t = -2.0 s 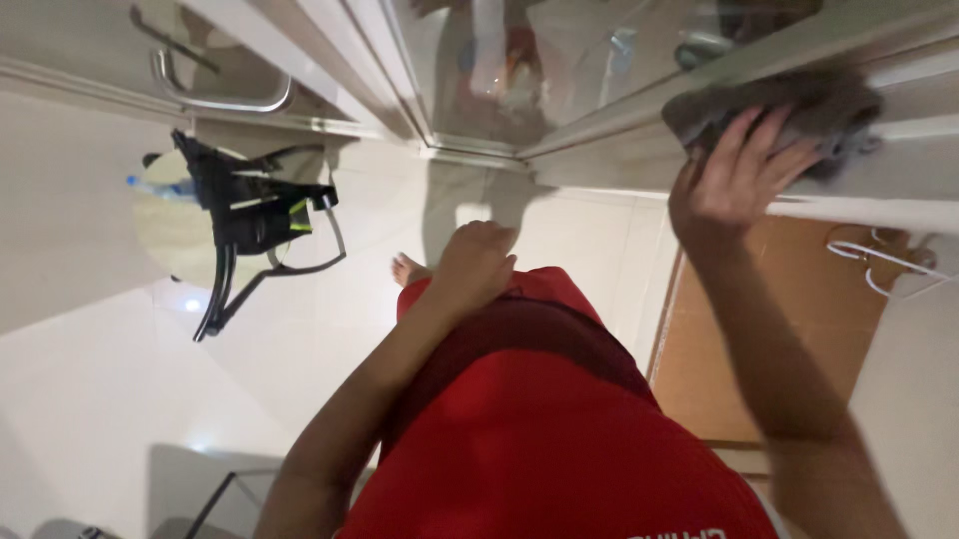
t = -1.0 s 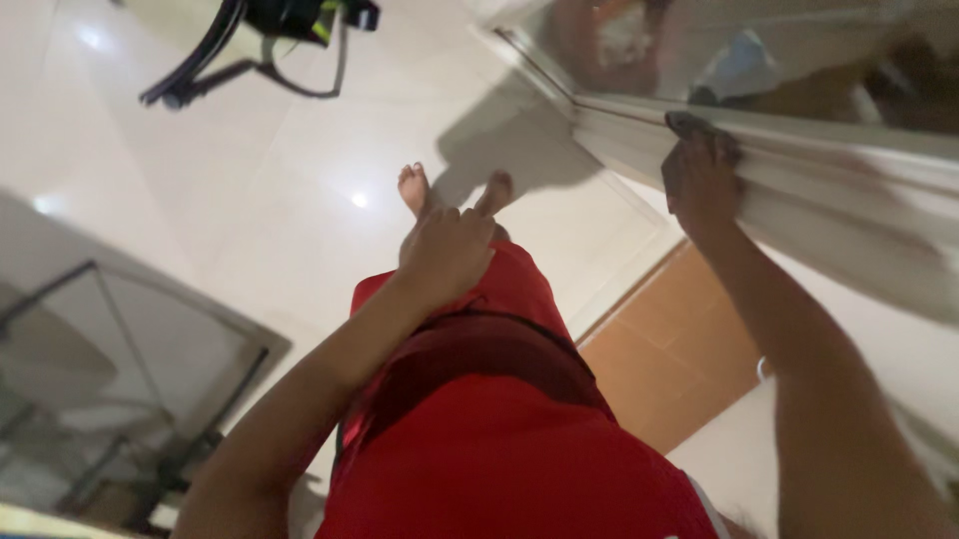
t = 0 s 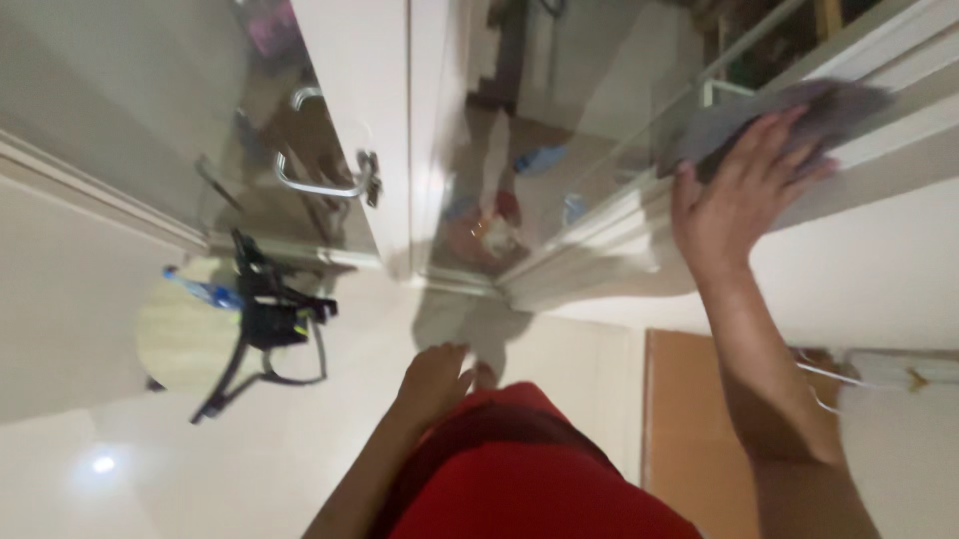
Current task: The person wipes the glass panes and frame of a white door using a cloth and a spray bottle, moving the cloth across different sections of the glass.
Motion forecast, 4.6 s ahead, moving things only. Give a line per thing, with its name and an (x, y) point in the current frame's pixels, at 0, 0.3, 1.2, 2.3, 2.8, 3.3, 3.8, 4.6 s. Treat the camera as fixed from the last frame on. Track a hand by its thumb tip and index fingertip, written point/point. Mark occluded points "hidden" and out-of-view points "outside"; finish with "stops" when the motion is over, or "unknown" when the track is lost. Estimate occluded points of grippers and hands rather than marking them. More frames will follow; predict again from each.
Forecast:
gray cleaning cloth: (772, 127) (851, 103) outside (787, 108) (534, 138) (483, 169) (579, 195) (457, 201)
left hand: (469, 374)/(466, 351) (437, 378)/(431, 353) (385, 332)/(388, 306) (356, 258)/(363, 233) (416, 140)/(427, 89) (426, 164)/(437, 128) (433, 188)/(447, 161) (457, 189)/(465, 168)
right hand: (685, 174)/(775, 124) (760, 113)/(858, 75) outside (689, 99)/(757, 78) (494, 139)/(490, 120) (424, 187)/(464, 158) (559, 178)/(606, 197) (492, 223)/(480, 208)

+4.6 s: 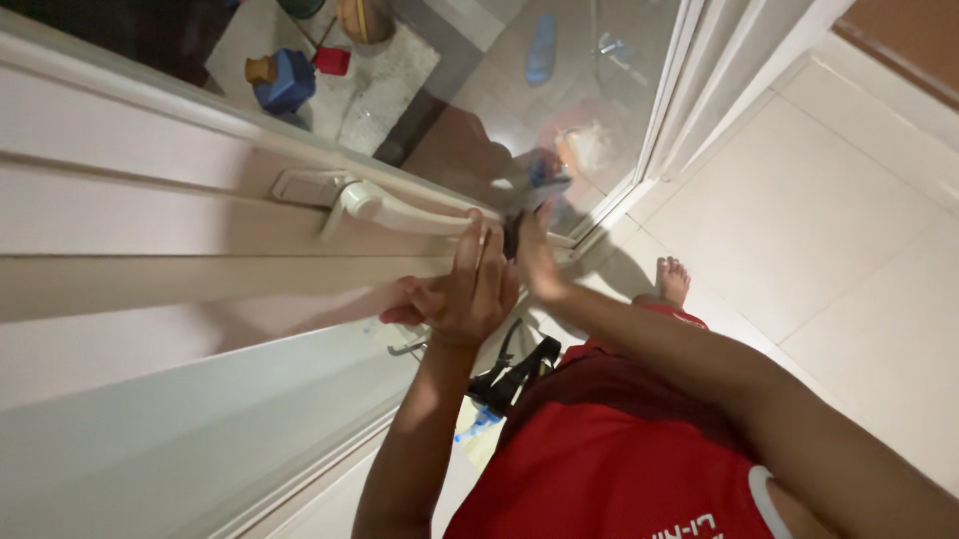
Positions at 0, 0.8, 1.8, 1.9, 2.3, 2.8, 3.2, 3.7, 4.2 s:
gray cleaning cloth: (532, 205) (626, 172) (661, 106) (608, 156) (680, 38) outside outside outside hidden
left hand: (501, 256)/(490, 231) (563, 270)/(553, 246) (667, 256)/(652, 245) (676, 251)/(659, 241) (658, 249)/(640, 239) (665, 241)/(650, 228) (652, 249)/(639, 240) (648, 244)/(637, 236) (721, 215)/(736, 193)
right hand: (575, 190)/(554, 185) (648, 122)/(601, 131) (668, 66)/(644, 83) (600, 121)/(587, 133) (691, 34)/(681, 28) outside outside outside outside

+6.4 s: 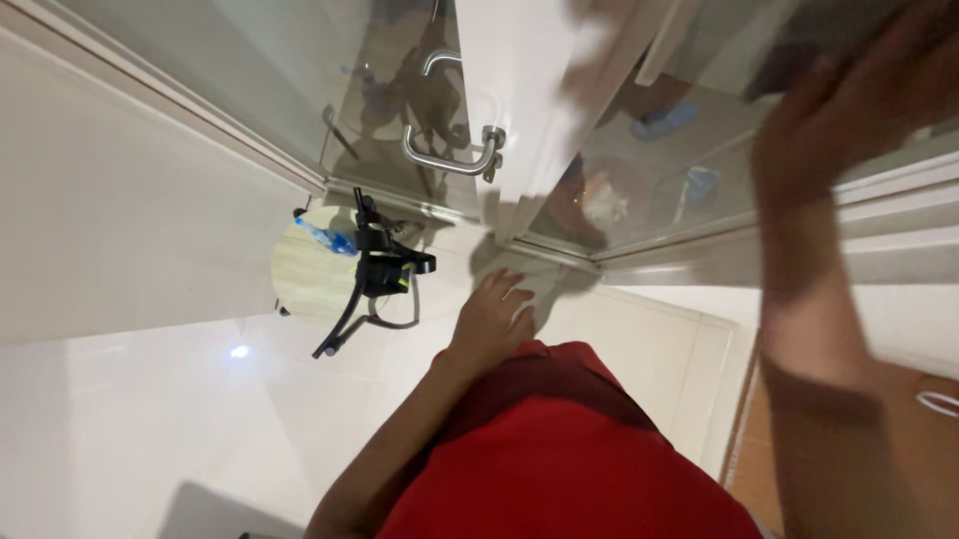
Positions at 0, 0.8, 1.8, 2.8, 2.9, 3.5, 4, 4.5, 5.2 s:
gray cleaning cloth: (832, 45) (835, 24) (667, 127) (643, 181) (629, 174) (645, 230) (628, 226) (575, 200) (636, 250)
left hand: (529, 312)/(529, 295) (569, 254)/(573, 235) (592, 181)/(602, 163) (589, 187)/(603, 174) (587, 188)/(597, 174) (576, 217)/(581, 201) (562, 236)/(567, 221) (543, 239)/(544, 224) (562, 263)/(572, 248)
right hand: (804, 81)/(884, 15) (826, 20)/outside (636, 140)/(656, 121) (630, 191)/(653, 189) (603, 189)/(619, 172) (621, 228)/(640, 221) (601, 226)/(617, 214) (553, 214)/(556, 196) (615, 242)/(638, 241)

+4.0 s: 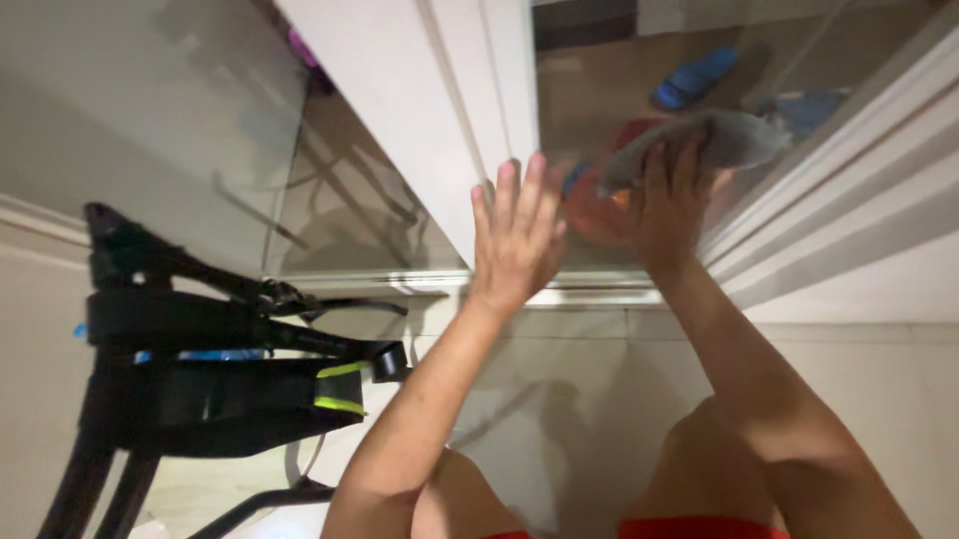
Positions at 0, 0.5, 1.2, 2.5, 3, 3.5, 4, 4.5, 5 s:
gray cleaning cloth: (692, 148) (555, 143) (720, 218) (704, 261) (668, 275) (615, 273) (720, 273) (659, 280) (680, 279)
left hand: (559, 224)/(551, 174) (527, 254)/(513, 219) (585, 294)/(591, 255) (591, 350)/(581, 304) (591, 351)/(585, 306) (599, 351)/(595, 305) (597, 348)/(597, 303) stops
right hand: (634, 175)/(657, 136) (524, 192)/(515, 151) (669, 220)/(715, 200) (678, 252)/(684, 247) (675, 269)/(657, 259) (656, 260)/(641, 240) (739, 260)/(725, 238) (686, 270)/(669, 245) (686, 273)/(689, 265)

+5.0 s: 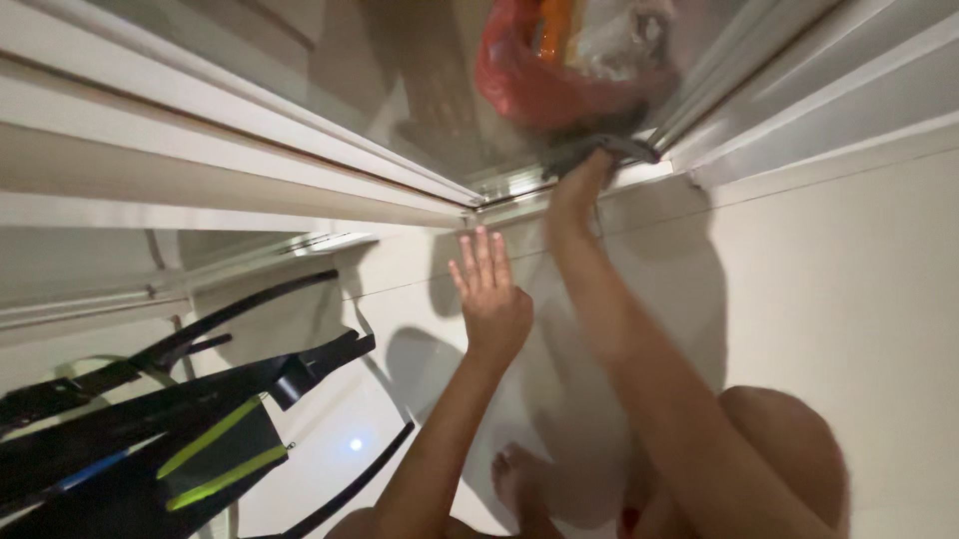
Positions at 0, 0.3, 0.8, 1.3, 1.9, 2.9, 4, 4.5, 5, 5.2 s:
gray cleaning cloth: (602, 153) (589, 145) (655, 80) (601, 74) (458, 113) (496, 60) hidden hidden hidden hidden
left hand: (506, 289)/(491, 232) (504, 287)/(482, 232) (501, 275)/(482, 219) (509, 282)/(485, 224) (514, 267)/(499, 212) (523, 279)/(503, 216) (351, 150)/(218, 34) unknown
right hand: (606, 144)/(611, 129) (526, 157)/(556, 134) (557, 132)/(622, 84) (496, 125)/(543, 71) (433, 164)/(397, 146) (438, 148)/(417, 91) unknown

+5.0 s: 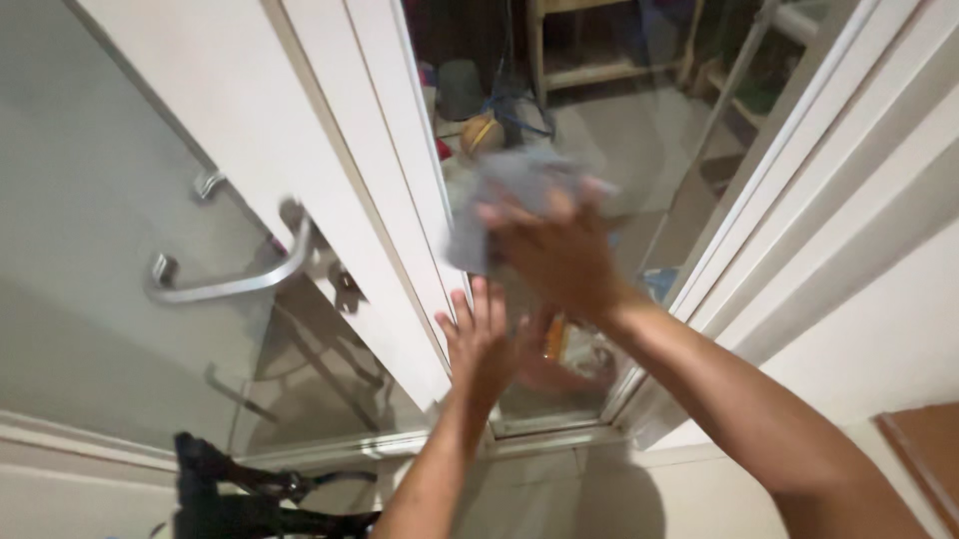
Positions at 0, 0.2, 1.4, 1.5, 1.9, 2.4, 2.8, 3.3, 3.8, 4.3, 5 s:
gray cleaning cloth: (521, 198) (803, 127) outside outside outside hidden hidden hidden outside hidden hidden
left hand: (526, 323)/(494, 285) (510, 332)/(496, 291) outside outside unknown
right hand: (506, 243)/(490, 201) (666, 198)/(734, 108) outside outside outside unknown

